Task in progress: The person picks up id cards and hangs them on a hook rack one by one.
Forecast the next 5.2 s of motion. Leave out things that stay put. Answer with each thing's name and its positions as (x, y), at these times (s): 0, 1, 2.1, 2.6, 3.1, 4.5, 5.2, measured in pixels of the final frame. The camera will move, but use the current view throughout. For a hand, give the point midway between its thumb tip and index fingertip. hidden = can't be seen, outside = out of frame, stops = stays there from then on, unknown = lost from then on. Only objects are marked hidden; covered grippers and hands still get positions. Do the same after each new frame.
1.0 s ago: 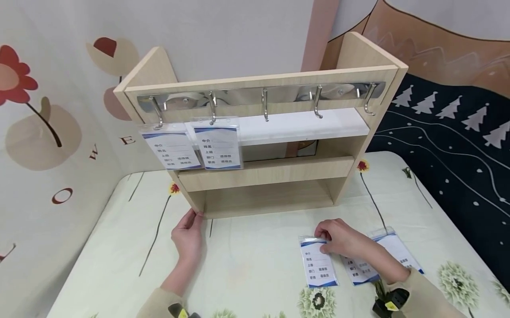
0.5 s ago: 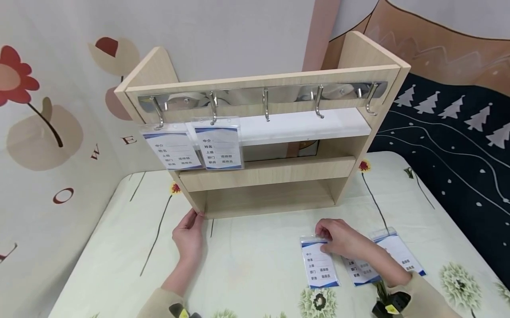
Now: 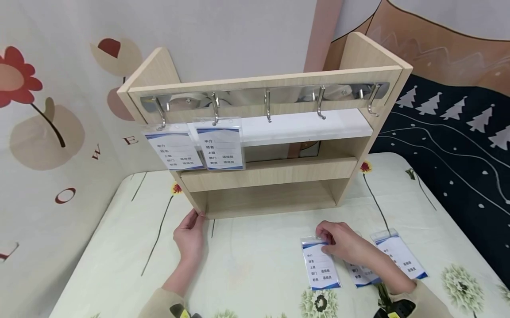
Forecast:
blue and white ID card in clear sleeve: (320, 264) (314, 259) (309, 252) (310, 245) (304, 235) (300, 216) (292, 204)
right hand: (312, 245) (308, 238) (305, 232) (306, 227) (305, 220) (306, 202) (299, 190)

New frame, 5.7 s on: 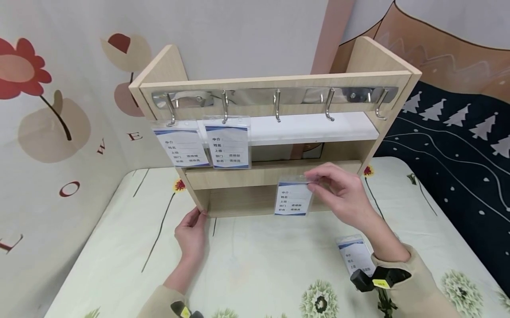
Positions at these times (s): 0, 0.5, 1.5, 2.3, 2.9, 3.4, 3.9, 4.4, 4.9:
blue and white ID card in clear sleeve: (293, 196) (296, 184) (287, 161) (278, 148) (276, 150) (277, 154) (278, 157) (276, 153) (270, 146)
right hand: (300, 182) (303, 170) (296, 142) (285, 127) (284, 124) (284, 123) (284, 122) (282, 120) (284, 125)

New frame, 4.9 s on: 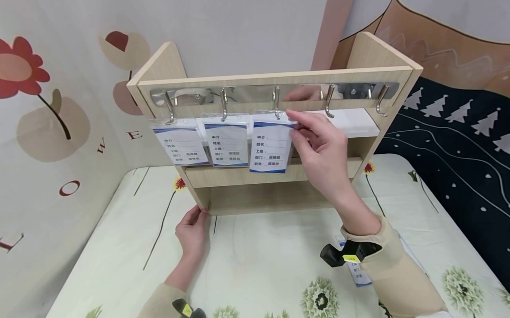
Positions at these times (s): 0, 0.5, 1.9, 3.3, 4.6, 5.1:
right hand: (284, 123) (294, 150) (311, 213) (339, 228) (351, 235) (348, 239)

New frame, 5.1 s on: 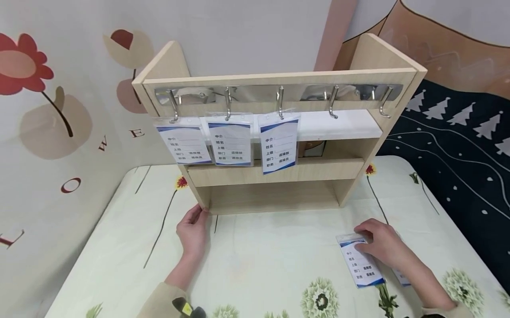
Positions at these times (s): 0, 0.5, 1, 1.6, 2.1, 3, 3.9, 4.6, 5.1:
blue and white ID card in clear sleeve: (361, 261) (361, 261) (361, 261) (361, 261) (362, 262) (360, 263) (353, 257) (350, 253) (347, 242)
right hand: (348, 240) (348, 239) (348, 241) (348, 241) (347, 241) (343, 239) (339, 233) (339, 227) (339, 219)

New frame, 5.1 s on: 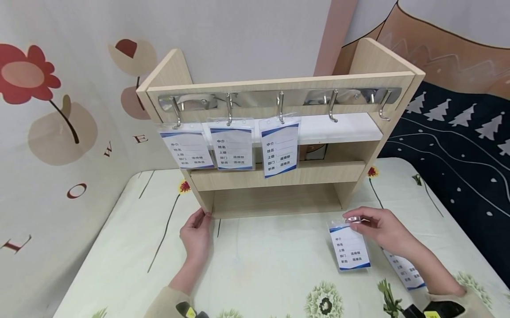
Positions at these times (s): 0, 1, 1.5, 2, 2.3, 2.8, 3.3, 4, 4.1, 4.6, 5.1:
blue and white ID card in clear sleeve: (349, 245) (341, 227) (348, 209) (353, 195) (350, 192) (348, 188) (345, 172) (333, 154) (332, 153) stops
right hand: (341, 222) (341, 205) (355, 189) (362, 177) (361, 173) (359, 168) (357, 151) (347, 131) (345, 130) (342, 123) (336, 122)

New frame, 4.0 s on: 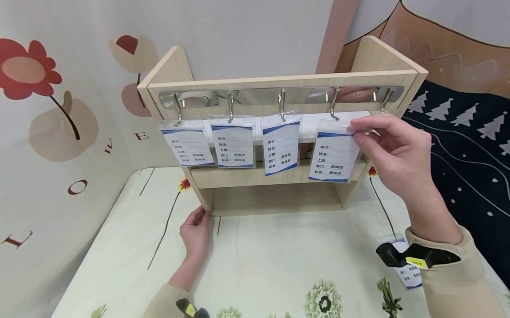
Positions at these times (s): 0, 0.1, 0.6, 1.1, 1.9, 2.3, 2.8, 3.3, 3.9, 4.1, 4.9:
blue and white ID card in clear sleeve: (335, 153) (333, 151) (332, 149) (330, 150) (325, 145) (326, 141) stops
right hand: (349, 129) (346, 129) (343, 122) (338, 120) (344, 127) (362, 147) (401, 171) (395, 208) (390, 228) (392, 228) (389, 236)

